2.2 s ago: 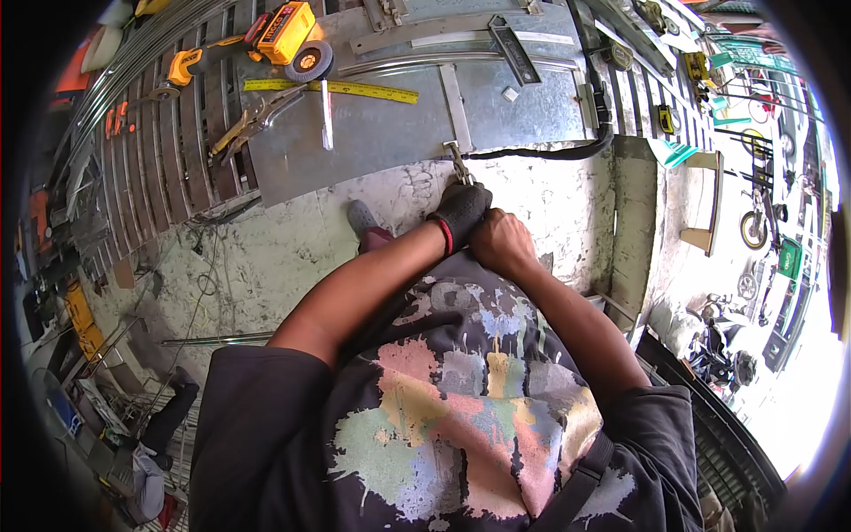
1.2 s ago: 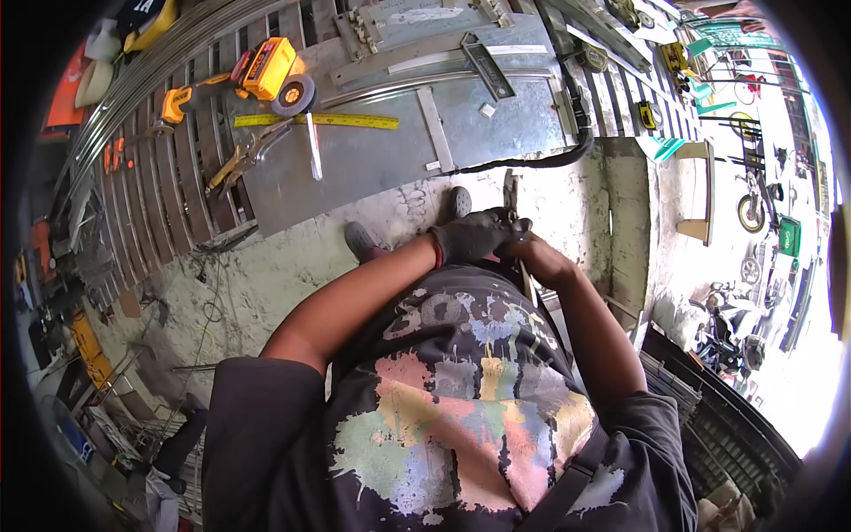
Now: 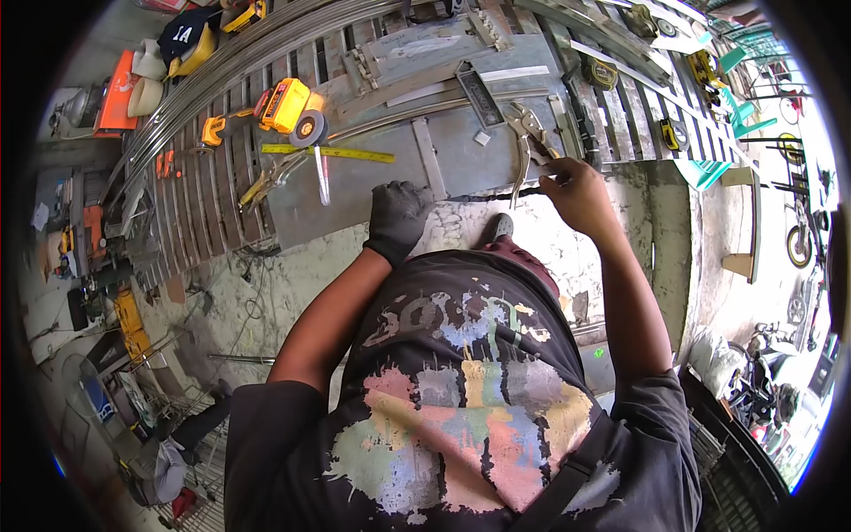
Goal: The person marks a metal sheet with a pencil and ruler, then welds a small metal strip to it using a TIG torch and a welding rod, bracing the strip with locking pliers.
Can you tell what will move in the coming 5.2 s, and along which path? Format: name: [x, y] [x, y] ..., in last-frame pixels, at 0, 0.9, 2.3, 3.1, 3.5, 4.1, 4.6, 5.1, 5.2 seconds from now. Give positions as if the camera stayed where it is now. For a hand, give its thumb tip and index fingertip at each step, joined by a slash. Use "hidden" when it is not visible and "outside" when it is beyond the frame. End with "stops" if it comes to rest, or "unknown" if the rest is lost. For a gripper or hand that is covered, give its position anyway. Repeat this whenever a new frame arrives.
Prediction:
small square metal tab: [481, 138] [461, 201] [426, 196] [427, 197] [428, 198] [428, 197] [427, 197] [427, 197] [431, 202]
left hand: [434, 207]/[424, 199] [400, 205]/[406, 201] [419, 198]/[428, 205] [424, 211]/[425, 205] stops
right hand: [540, 180]/[548, 165] [441, 199]/[443, 192] [455, 229]/[431, 194] [458, 230]/[431, 193] [463, 231]/[430, 193] [463, 228]/[431, 193] [462, 229]/[430, 193] [443, 213]/[433, 188] [438, 206]/[432, 184]

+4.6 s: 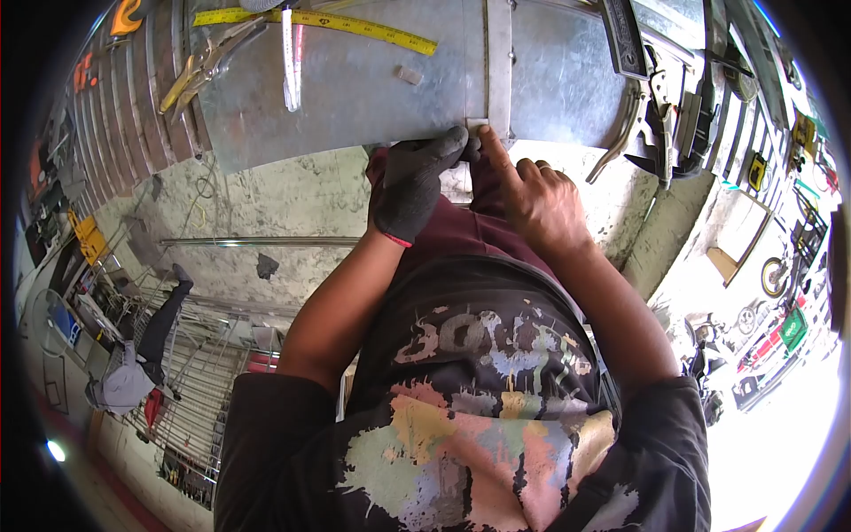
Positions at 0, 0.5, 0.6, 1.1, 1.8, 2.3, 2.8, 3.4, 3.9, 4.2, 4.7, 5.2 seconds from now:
silver locking pliers: [650, 113] [650, 113] [650, 113] [650, 113] [650, 113] [650, 113] [650, 113] [650, 113] [643, 103] [630, 114] [621, 118] [622, 120]
small square metal tab: [476, 125] [478, 127] [477, 131] [476, 127] [481, 132] [480, 127] [482, 130] [465, 119] [472, 121] [470, 121] [456, 118] [457, 119]
right hand: [513, 187]/[488, 124] [497, 160]/[496, 121] [493, 148]/[497, 115] [493, 143]/[487, 113] [498, 144]/[505, 117] [496, 167]/[485, 125] [536, 179]/[537, 147] [691, 218]/[703, 208] [611, 139]/[674, 132] [622, 156]/[652, 154] [627, 197]/[610, 201] [628, 196]/[614, 208]

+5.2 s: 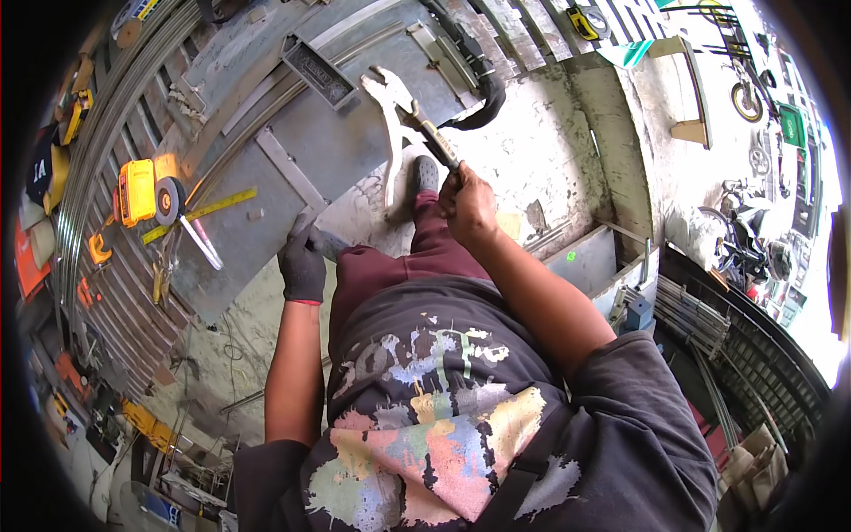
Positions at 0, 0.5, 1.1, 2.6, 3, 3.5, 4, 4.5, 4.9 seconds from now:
silver locking pliers: [404, 117] [404, 121] [384, 117] [347, 245] [349, 241] [356, 235] [349, 238] [358, 235] [350, 236]
left hand: [314, 229]/[318, 229] [313, 231]/[316, 227] [314, 232]/[318, 220] [310, 225]/[316, 209] [310, 224]/[317, 210] [309, 227]/[317, 214] [309, 224]/[321, 217] stops
right hand: [463, 161]/[454, 182] [463, 160]/[466, 173] [377, 181]/[435, 108] [356, 269]/[369, 274] [365, 279]/[367, 256] [388, 280]/[372, 233] [386, 280]/[363, 229] [369, 271]/[376, 236] [356, 281]/[371, 234]

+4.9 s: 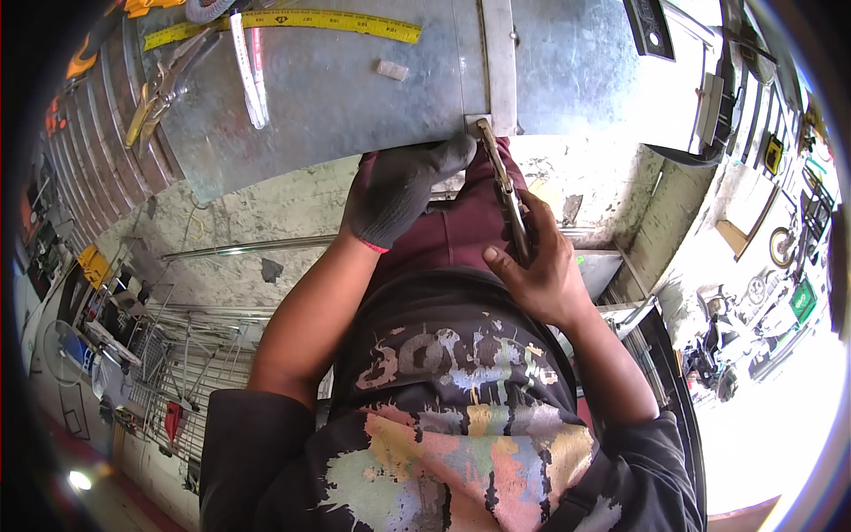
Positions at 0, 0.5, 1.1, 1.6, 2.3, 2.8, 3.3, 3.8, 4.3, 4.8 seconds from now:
silver locking pliers: [505, 186] [507, 205] [507, 205] [507, 205] [507, 205] [507, 196] [503, 173] [505, 169] [519, 163] [506, 181]
black TIG welding torch: [726, 89] [726, 89] [726, 89] [726, 89] [724, 90] [789, 121] hidden outside [641, 6] [773, 79]
left hand: [454, 149]/[467, 135] [463, 218]/[470, 174] [384, 228]/[387, 223] [452, 245]/[445, 231] [477, 220]/[478, 183] [475, 167]/[466, 146] [530, 240]/[487, 197] [518, 222]/[501, 211] [528, 221]/[522, 217] [503, 214]/[486, 187]
right hand: [488, 251]/[522, 195] [596, 229]/[602, 216] [656, 228]/[660, 213] [717, 194]/[720, 182] [716, 121]/[720, 107] [786, 167]/[793, 149] unknown

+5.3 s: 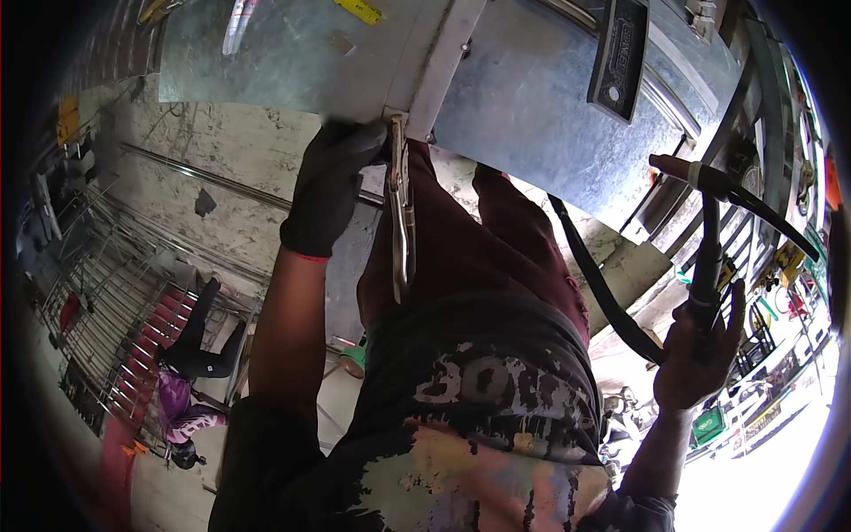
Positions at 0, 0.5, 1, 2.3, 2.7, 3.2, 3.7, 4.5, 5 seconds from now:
silver locking pliers: [400, 202] [400, 202] [400, 202] [400, 202] [400, 202] [400, 202] [393, 190] [373, 178] [361, 189]
black TIG welding torch: [707, 266] [560, 200] [508, 175] [476, 189] [582, 204] [543, 211] [571, 210] [503, 194] [565, 174]
left hand: [371, 127]/[382, 101] [384, 132]/[387, 110] [385, 132]/[389, 118] [380, 129]/[388, 116] [393, 178]/[396, 147] [388, 178]/[392, 152] [404, 228]/[400, 200] [370, 219]/[359, 161] [374, 234]/[347, 162]
right hand: [688, 317]/[735, 289] [568, 274]/[610, 223] [525, 243]/[551, 178] [485, 259]/[495, 199] [566, 272]/[636, 227] [547, 274]/[586, 229] [572, 268]/[613, 222] [519, 261]/[544, 203] [571, 243]/[621, 196]

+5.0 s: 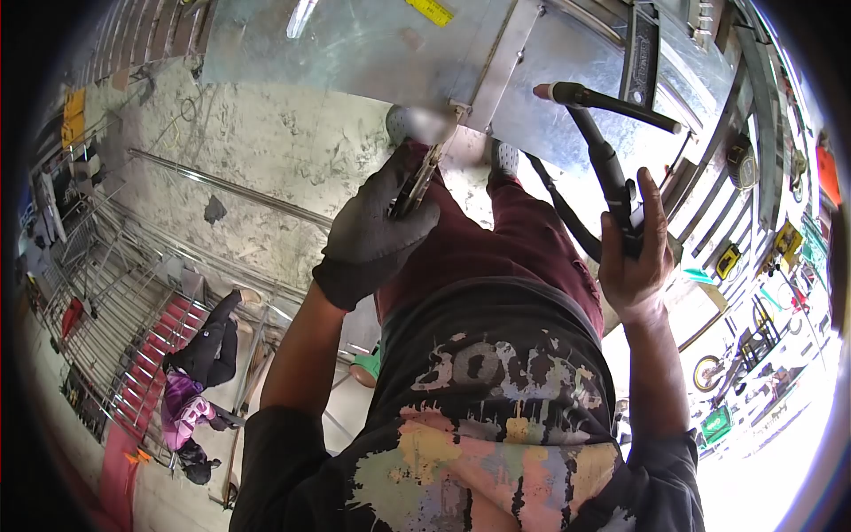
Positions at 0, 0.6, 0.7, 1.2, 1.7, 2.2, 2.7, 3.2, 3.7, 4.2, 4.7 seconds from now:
silver locking pliers: [425, 170] [427, 173] [427, 170] [421, 161] [422, 161] [423, 160] [424, 160] [424, 158] [419, 161] [416, 161] [446, 206]
black TIG welding torch: [602, 160] [655, 141] [641, 155] [543, 189] [534, 185] [524, 187] [521, 187] [632, 235] [743, 267] [733, 219] [747, 255]
left hand: [437, 212]/[409, 147] [418, 234]/[392, 170] [412, 225]/[393, 163] [410, 210]/[412, 148] [416, 202]/[418, 156] [414, 200]/[418, 155] [411, 205]/[413, 152] [415, 198]/[422, 161] [403, 211]/[373, 194] [404, 214]/[382, 206] [429, 259]/[400, 253]
right hand: [608, 218]/[649, 174] [640, 205]/[685, 159] [633, 218]/[675, 169] [554, 252]/[588, 199] [545, 248]/[576, 196] [535, 249]/[563, 197] [533, 250]/[548, 200] [611, 286]/[677, 272] [719, 283]/[749, 278] [716, 229]/[729, 227] [688, 247]/[717, 246]

